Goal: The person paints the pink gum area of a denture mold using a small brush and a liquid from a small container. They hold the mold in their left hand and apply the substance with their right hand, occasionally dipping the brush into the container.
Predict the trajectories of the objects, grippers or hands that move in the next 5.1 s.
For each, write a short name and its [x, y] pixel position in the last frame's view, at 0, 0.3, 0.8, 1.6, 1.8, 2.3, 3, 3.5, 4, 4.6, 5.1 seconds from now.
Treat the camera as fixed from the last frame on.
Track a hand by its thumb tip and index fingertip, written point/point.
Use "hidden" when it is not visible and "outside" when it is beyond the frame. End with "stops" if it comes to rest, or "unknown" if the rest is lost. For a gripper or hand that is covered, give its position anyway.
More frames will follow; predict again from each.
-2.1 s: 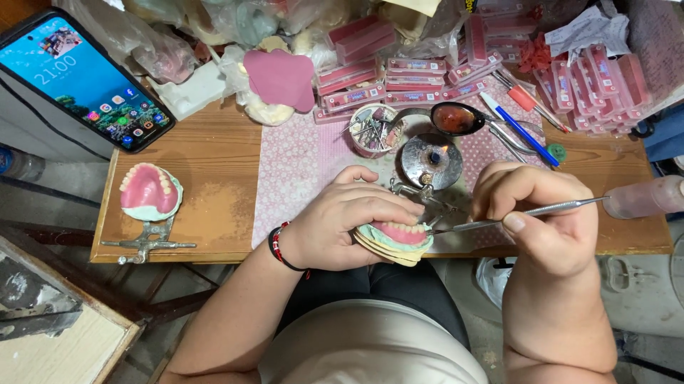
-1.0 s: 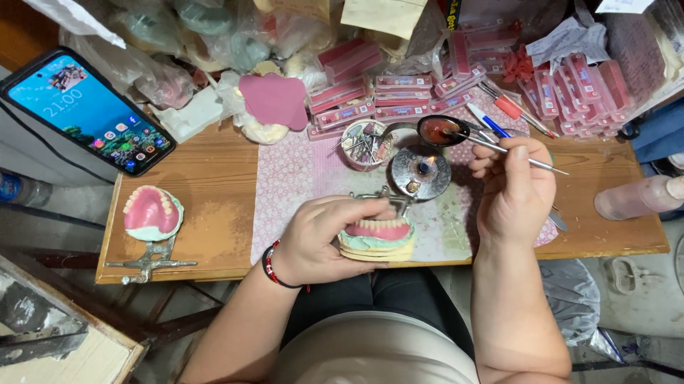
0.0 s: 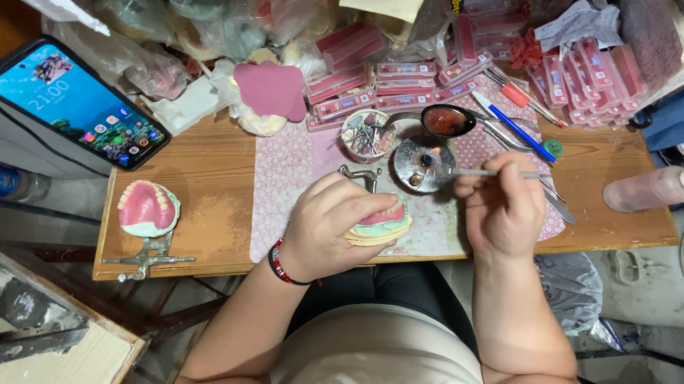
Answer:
thin metal wax applicator tool: [492, 173] [461, 216] [448, 223] [509, 143] [508, 144] [485, 196] [455, 220] [514, 157] [508, 146] [468, 216] [457, 242]
left hand: [399, 232]/[394, 200] [397, 225]/[396, 202] [392, 223]/[396, 203] [387, 227]/[388, 203] [369, 235]/[383, 210] [372, 224]/[390, 201] [378, 223]/[387, 210] [402, 251]/[391, 202] [373, 236]/[400, 196] [402, 254]/[397, 197] [401, 257]/[394, 197]
right hand: [515, 168]/[492, 167] [479, 209]/[454, 211] [466, 224]/[452, 219] [526, 136]/[509, 137] [520, 135]/[504, 136] [516, 185]/[488, 189] [469, 219]/[453, 217] [544, 150]/[519, 152] [524, 137]/[504, 138] [494, 211]/[468, 212] [466, 247]/[448, 240]

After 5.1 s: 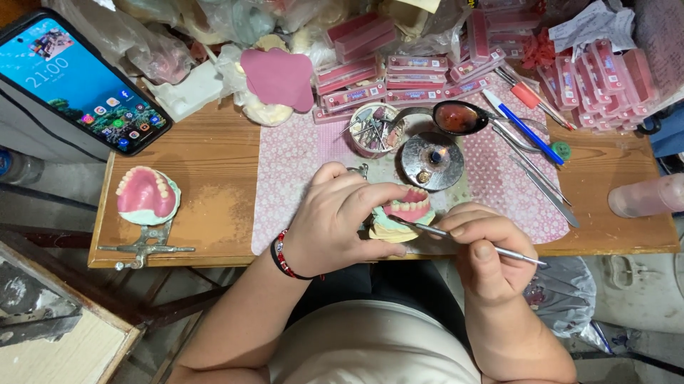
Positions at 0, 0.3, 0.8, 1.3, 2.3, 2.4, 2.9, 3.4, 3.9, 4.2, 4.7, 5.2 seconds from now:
lower denture mold on metal articulator frame: [400, 213] [401, 213] [402, 213] [401, 215] [408, 230] [409, 232] [406, 239] [416, 244] [390, 187] [375, 182] [376, 190] [377, 191]
thin metal wax applicator tool: [468, 240] [478, 244] [477, 234] [481, 225] [465, 210] [470, 207] [446, 224] [486, 243] [539, 170] [523, 149] [509, 161] [509, 164]
left hand: [412, 253]/[407, 192] [414, 248]/[406, 190] [412, 241]/[407, 192] [410, 238]/[407, 194] [417, 263]/[396, 218] [416, 270]/[392, 224] [419, 272]/[400, 225] [383, 268]/[399, 163] [380, 226]/[361, 167] [370, 222]/[340, 178] [378, 223]/[342, 183] [379, 224]/[343, 185]
right hand: [478, 245]/[458, 237] [487, 248]/[467, 242] [489, 236]/[469, 230] [494, 224]/[477, 223] [420, 251]/[458, 221] [423, 254]/[461, 221] [414, 256]/[432, 237] [451, 280]/[473, 266] [535, 166]/[527, 137] [533, 142]/[515, 139] [532, 154]/[504, 155] [530, 157]/[504, 156]

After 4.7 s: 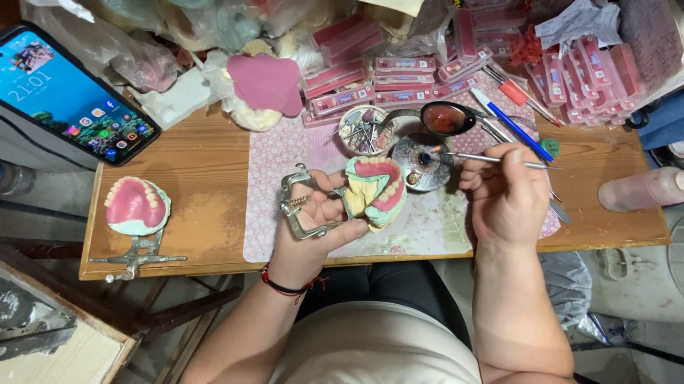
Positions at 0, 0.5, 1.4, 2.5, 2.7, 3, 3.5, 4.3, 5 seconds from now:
thin metal wax applicator tool: [496, 160] [497, 163] [472, 252] [445, 224] [446, 215] [453, 205] [491, 164] [493, 165] [509, 141]
left hand: [368, 226]/[331, 187] [369, 227]/[331, 189] [368, 230]/[332, 193] [363, 230]/[328, 190] [362, 231]/[328, 191] [359, 230]/[327, 190] [357, 225]/[327, 173] [369, 234]/[335, 178] [388, 247]/[362, 182]
right hand: [518, 152]/[491, 154] [517, 155]/[492, 155] [468, 260]/[444, 247] [463, 227]/[439, 223] [466, 212]/[444, 211] [472, 201]/[453, 198] [512, 159]/[488, 158] [517, 159]/[489, 158] [524, 135]/[510, 136]

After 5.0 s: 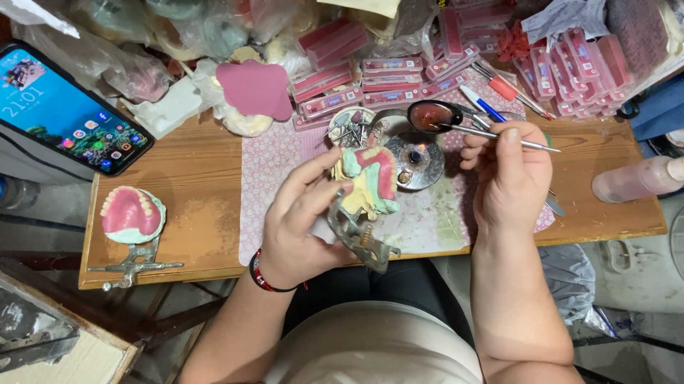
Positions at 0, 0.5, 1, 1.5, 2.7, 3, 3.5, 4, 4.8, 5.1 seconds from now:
lower denture mold on metal articulator frame: [361, 194] [362, 193] [361, 193] [364, 195] [351, 199] [348, 201] stops
thin metal wax applicator tool: [496, 137] [460, 202] [464, 207] [474, 203] [498, 138] [483, 160] [428, 214] [429, 218] [439, 211] [434, 216]
left hand: [376, 246]/[348, 183] [358, 239]/[358, 191] [357, 239]/[355, 195] [358, 236]/[349, 202] [364, 242]/[343, 189] [367, 242]/[348, 188] [364, 238]/[349, 189] [365, 240]/[349, 189] [370, 237]/[350, 189] [374, 237]/[348, 188]
right hand: [510, 131]/[497, 132] [475, 198]/[457, 195] [481, 206]/[467, 201] [495, 200]/[478, 198] [514, 130]/[499, 131] [515, 153]/[493, 154] [438, 217]/[427, 209] [437, 222]/[427, 213] [456, 214]/[444, 206] [439, 219]/[425, 209]

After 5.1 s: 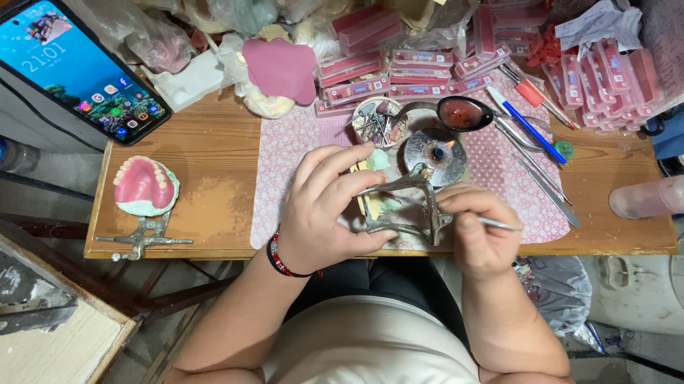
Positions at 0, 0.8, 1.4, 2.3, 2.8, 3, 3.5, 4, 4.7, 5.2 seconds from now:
thin metal wax applicator tool: [457, 214] [501, 176] [448, 209] [527, 137] [504, 157] [480, 176] [452, 195] [449, 194] [528, 157] [529, 137]
right hand: [464, 217]/[448, 207] [525, 168]/[496, 169] [452, 212]/[437, 205] [557, 132]/[530, 131] [530, 151]/[506, 153] [502, 166]/[478, 171] [454, 191]/[438, 189] [450, 190]/[436, 189] [546, 150]/[521, 149] [548, 130]/[528, 129]

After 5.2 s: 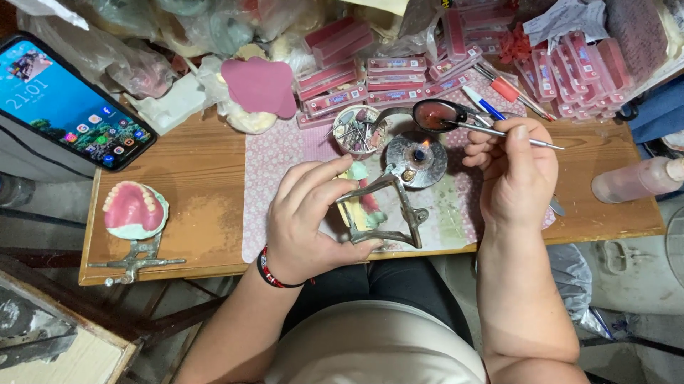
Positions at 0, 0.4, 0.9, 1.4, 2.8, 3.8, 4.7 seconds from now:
thin metal wax applicator tool: [502, 134] [502, 137] [484, 155] [433, 192] [426, 206] [428, 207] [489, 168]
left hand: [382, 242]/[352, 185] [383, 241]/[352, 185] [383, 241]/[353, 185] [386, 239]/[357, 183] [381, 238]/[350, 183] [378, 241]/[348, 182] [363, 239]/[336, 166]
right hand: [518, 127]/[501, 127] [522, 131]/[504, 131] [503, 147]/[484, 150] [433, 188]/[419, 188] [427, 207]/[417, 202] [431, 209]/[420, 203] [519, 159]/[489, 161]

